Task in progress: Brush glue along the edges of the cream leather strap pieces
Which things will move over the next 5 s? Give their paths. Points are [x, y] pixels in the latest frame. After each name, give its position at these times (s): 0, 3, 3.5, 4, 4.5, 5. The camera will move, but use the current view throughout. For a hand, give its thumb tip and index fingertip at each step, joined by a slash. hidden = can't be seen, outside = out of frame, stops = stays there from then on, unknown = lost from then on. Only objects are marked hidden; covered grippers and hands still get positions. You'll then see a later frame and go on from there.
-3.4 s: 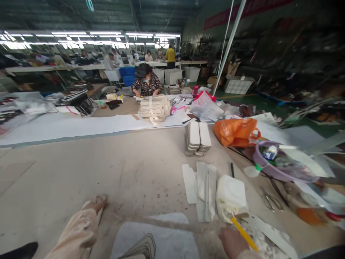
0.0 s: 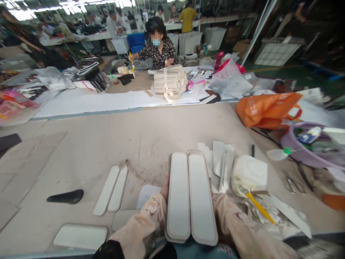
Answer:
beige fabric tie strip: hidden [238, 210] [219, 192] [210, 191] [207, 192] [206, 186]

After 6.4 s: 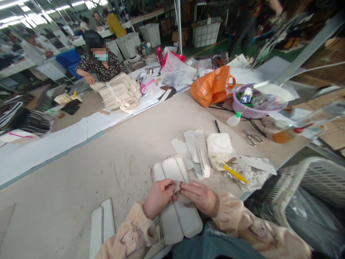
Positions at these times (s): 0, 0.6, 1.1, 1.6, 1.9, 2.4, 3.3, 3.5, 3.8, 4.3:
beige fabric tie strip: [177, 189] [185, 191] [188, 191] [191, 187] [184, 177] [175, 180] [182, 181] [182, 189] [182, 199] [180, 203]
left hand: [175, 186]/[179, 187] [161, 188]/[163, 194] [177, 179]/[175, 189] [173, 178]/[174, 188] [185, 187]/[184, 199] [173, 184]/[174, 190] [186, 191]/[190, 195] [198, 190]/[199, 191] [181, 196]/[188, 191] [178, 194]/[184, 180]
right hand: [190, 195]/[179, 191] [213, 195]/[207, 194] [200, 171]/[201, 177] [203, 167]/[204, 175] [187, 168]/[185, 172] [177, 191]/[176, 192] unknown

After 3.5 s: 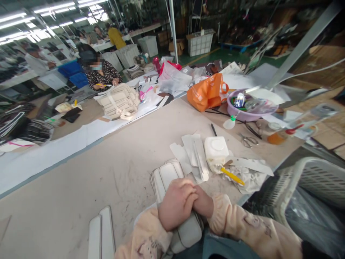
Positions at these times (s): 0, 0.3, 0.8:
beige fabric tie strip: [180, 192] [180, 203] [178, 207]
left hand: [195, 192]/[196, 193] [179, 200]/[186, 194] [176, 198]/[182, 184]
right hand: [181, 195]/[181, 202] [183, 204]/[180, 205] [180, 198]/[179, 198]

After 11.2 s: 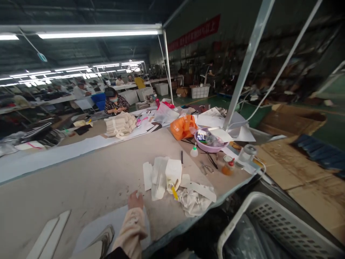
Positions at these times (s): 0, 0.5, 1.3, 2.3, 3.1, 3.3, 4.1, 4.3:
black pen: [182, 157] [182, 157] [182, 157] [182, 157] [183, 148] [180, 147] [174, 148] [174, 149]
left hand: [141, 194]/[142, 198] [142, 183]/[137, 184] [142, 185]/[135, 183] [142, 175]/[140, 174] [167, 152]/[169, 151] stops

